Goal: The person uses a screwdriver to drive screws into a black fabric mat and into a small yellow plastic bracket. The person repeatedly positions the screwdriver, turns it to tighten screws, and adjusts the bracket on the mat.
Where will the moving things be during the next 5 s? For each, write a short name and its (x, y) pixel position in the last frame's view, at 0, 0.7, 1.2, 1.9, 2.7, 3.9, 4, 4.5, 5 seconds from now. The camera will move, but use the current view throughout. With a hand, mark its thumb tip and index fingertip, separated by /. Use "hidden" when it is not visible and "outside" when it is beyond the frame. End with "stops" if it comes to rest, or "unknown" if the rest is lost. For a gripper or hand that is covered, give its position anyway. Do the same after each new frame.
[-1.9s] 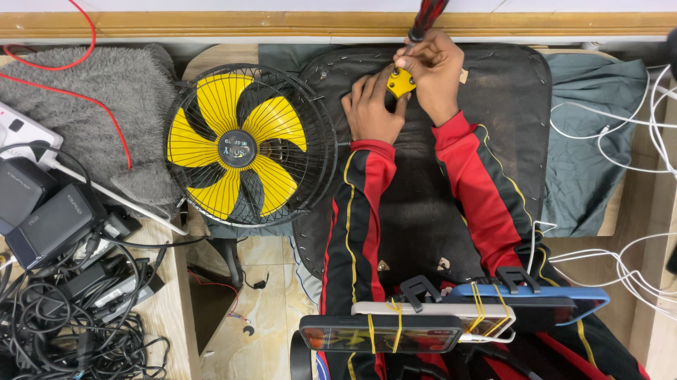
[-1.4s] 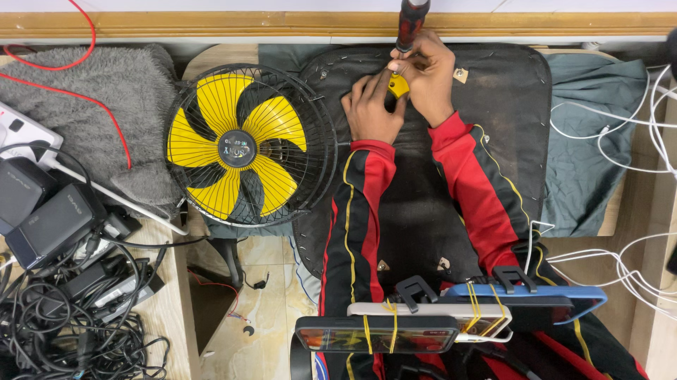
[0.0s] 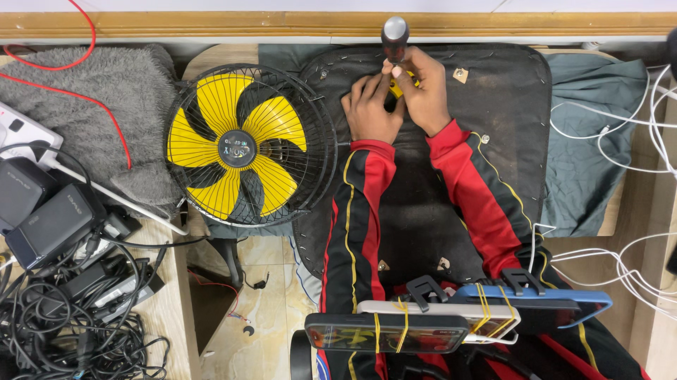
red and black screwdriver: (395, 42) (430, 25) (424, 21) (448, 35) (416, 23) (427, 22) (428, 22) (407, 23) (420, 22)
right hand: (396, 71)/(390, 63) (400, 67)/(405, 52) (398, 62)/(401, 48) (398, 65)/(404, 52) (403, 56)/(400, 46) (404, 56)/(402, 49) (396, 61)/(404, 55) (393, 61)/(396, 46) (402, 56)/(398, 46)

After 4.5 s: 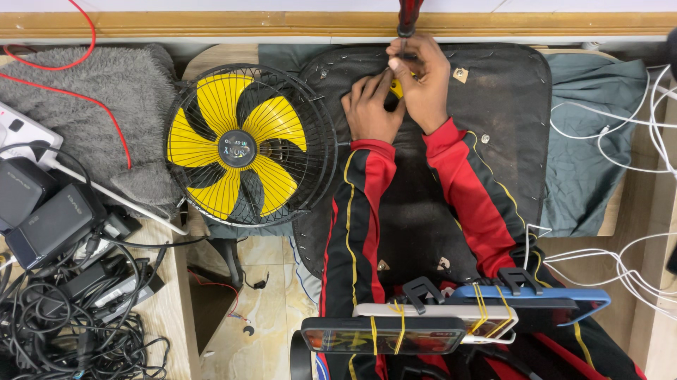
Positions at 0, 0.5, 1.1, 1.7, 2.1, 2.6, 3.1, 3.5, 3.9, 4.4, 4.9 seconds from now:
red and black screwdriver: (407, 23) (421, 22) (422, 19) (427, 21) (448, 25) (419, 27) (425, 29) (558, 104) (566, 147) (567, 168) (571, 136)
yellow plastic bracket: (398, 85) (400, 82) (401, 82) (401, 82) (404, 80) (403, 81) (410, 86) (412, 83) (429, 148) (419, 157) (419, 157)
left hand: (403, 98)/(391, 70) (406, 97)/(393, 66) (408, 96)/(392, 69) (409, 96)/(393, 67) (410, 95)/(391, 67) (409, 95)/(392, 70) (415, 100)/(400, 73) (416, 100)/(400, 71) (432, 162)/(422, 135) (453, 203)/(462, 183) (478, 183)/(481, 148)
right hand: (393, 62)/(396, 47) (403, 56)/(399, 46) (401, 61)/(405, 43) (400, 61)/(409, 44) (415, 57)/(416, 37) (404, 56)/(402, 45) (413, 58)/(411, 54) (492, 111)/(501, 107) (509, 150)/(516, 148) (513, 155)/(519, 154) (515, 135)/(520, 132)

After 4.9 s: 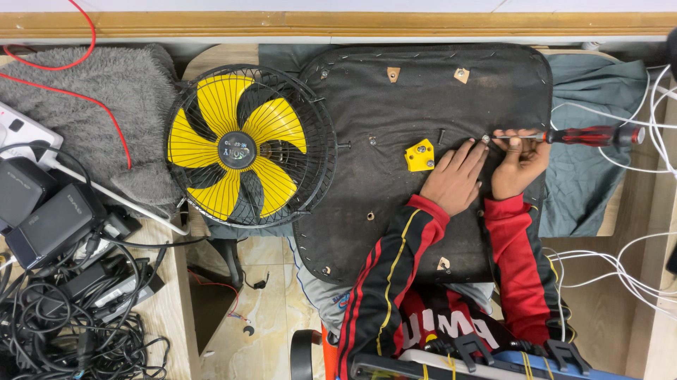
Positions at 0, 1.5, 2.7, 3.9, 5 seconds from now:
red and black screwdriver: (573, 136) (553, 118) (545, 117) (553, 116) (561, 115)
left hand: (479, 184)/(483, 148) (478, 181)/(480, 150) (490, 194)/(485, 144) stops
right hand: (516, 135)/(522, 132) (500, 134)/(514, 124) (500, 136)/(509, 124) (506, 135)/(514, 122) (499, 135)/(522, 119)

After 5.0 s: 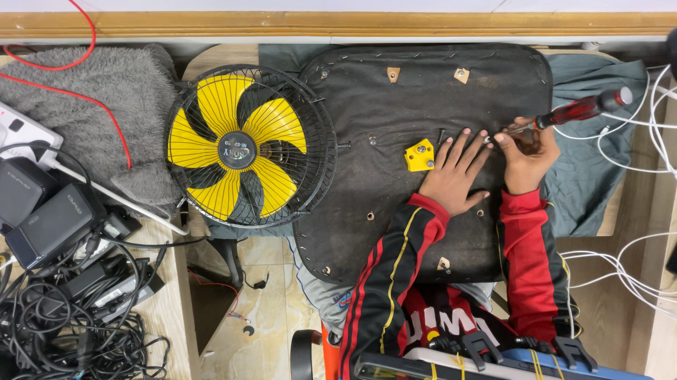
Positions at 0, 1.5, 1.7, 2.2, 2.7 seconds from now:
red and black screwdriver: (561, 115) (553, 119) (561, 116) (544, 125) (554, 121)

